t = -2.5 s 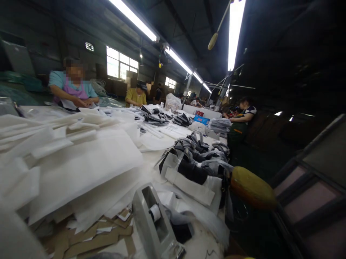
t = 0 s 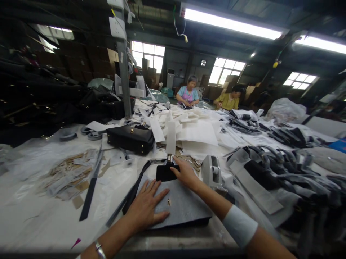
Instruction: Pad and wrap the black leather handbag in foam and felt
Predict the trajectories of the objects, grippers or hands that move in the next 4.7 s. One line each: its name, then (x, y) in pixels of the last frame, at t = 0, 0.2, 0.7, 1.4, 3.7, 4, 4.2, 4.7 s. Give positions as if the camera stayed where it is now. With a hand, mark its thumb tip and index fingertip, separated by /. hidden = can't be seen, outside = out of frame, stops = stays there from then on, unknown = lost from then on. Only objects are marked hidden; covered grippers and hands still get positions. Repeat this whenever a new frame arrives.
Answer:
white rectangular foam pad: (171, 137) (171, 137) (171, 137) (171, 137) (171, 137) (171, 137) (166, 140) (160, 196)
left hand: (168, 215)/(169, 190) (168, 215)/(169, 190) (167, 216)/(167, 194) (166, 217)/(175, 210) (168, 217)/(174, 204) unknown
right hand: (172, 169)/(171, 159) (170, 168)/(168, 159) (178, 201)/(166, 199) (176, 204)/(168, 202) (178, 153)/(177, 150) (170, 144)/(172, 143) (170, 146)/(170, 142) (191, 211)/(176, 204)

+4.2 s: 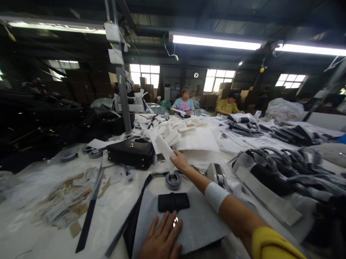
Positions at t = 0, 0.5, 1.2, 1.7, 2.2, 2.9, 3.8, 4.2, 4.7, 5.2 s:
white rectangular foam pad: (166, 150) (164, 214) (170, 207) (171, 208) (170, 212) (164, 218) (172, 201) (167, 213) (171, 216) (176, 217)
left hand: (176, 239)/(181, 220) (176, 247)/(177, 229) (167, 250)/(179, 232) (165, 235)/(170, 228) (165, 235)/(164, 225) (163, 232)/(163, 215) (165, 234)/(168, 219) (162, 237)/(161, 234) (176, 230)/(185, 211) (175, 234)/(184, 217)
right hand: (170, 157)/(170, 152) (198, 229)/(181, 221) (205, 223)/(183, 206) (205, 228)/(185, 206) (201, 222)/(183, 206) (199, 222)/(177, 211) (206, 217)/(185, 198) (199, 221)/(180, 210) (195, 222)/(181, 211) (214, 231)/(198, 213)

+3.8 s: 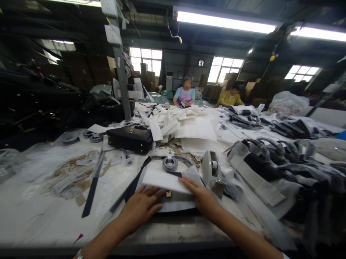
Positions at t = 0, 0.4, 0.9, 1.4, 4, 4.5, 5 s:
white rectangular foam pad: (168, 181) (163, 190) (165, 192) (170, 194) hidden (171, 191) (176, 191)
long white foam strip: hidden hidden hidden hidden (228, 119) (202, 173) (176, 224)
left hand: (160, 207)/(163, 196) (157, 209)/(156, 207) (170, 204)/(178, 189) (169, 208)/(178, 194) unknown
right hand: (198, 196)/(179, 179) (191, 199)/(174, 189) (188, 199)/(175, 190) (203, 206)/(190, 191) (227, 122)/(229, 120) (236, 179)/(228, 170) (187, 230)/(178, 217)

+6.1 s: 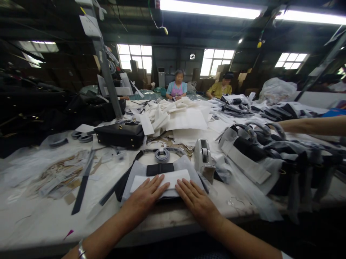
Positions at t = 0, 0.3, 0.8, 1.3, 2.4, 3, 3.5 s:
black leather handbag: (161, 179) (160, 178) (159, 177) (157, 180) (154, 178) stops
thin grey-white felt sheet: (162, 181) (162, 181) (160, 177) (156, 178) (151, 179) stops
white rectangular foam pad: (161, 183) (161, 182) (156, 176) (156, 181) stops
translucent wrapping strip: (258, 198) (258, 198) (258, 198) (258, 198) (258, 198) (252, 192) (262, 190)
left hand: (155, 195)/(169, 184) (153, 194)/(167, 182) (162, 199)/(165, 176) (156, 193)/(166, 177) (163, 192)/(174, 181) stops
right hand: (188, 198)/(176, 188) (182, 196)/(175, 184) (177, 182)/(173, 177) (180, 185)/(172, 177) (222, 186)/(214, 178) (256, 184)/(249, 183) (262, 175)/(254, 174)

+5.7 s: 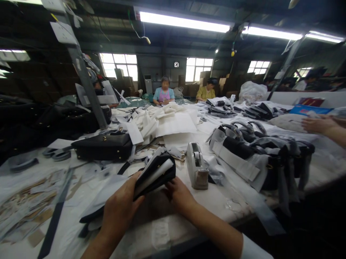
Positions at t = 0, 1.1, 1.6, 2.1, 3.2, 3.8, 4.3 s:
black leather handbag: (135, 190) (142, 194) stops
thin grey-white felt sheet: (127, 187) (139, 197) stops
white rectangular foam pad: (125, 185) (139, 193) (141, 195) stops
left hand: (136, 192)/(139, 171) (148, 208)/(157, 195) (159, 207)/(162, 198) (157, 204)/(161, 197) (159, 205)/(162, 198) stops
right hand: (161, 187)/(158, 177) (178, 202)/(165, 193) (176, 204)/(168, 197) (161, 164)/(163, 162) (163, 168)/(162, 161) (163, 168)/(160, 161) (163, 177)/(162, 178)

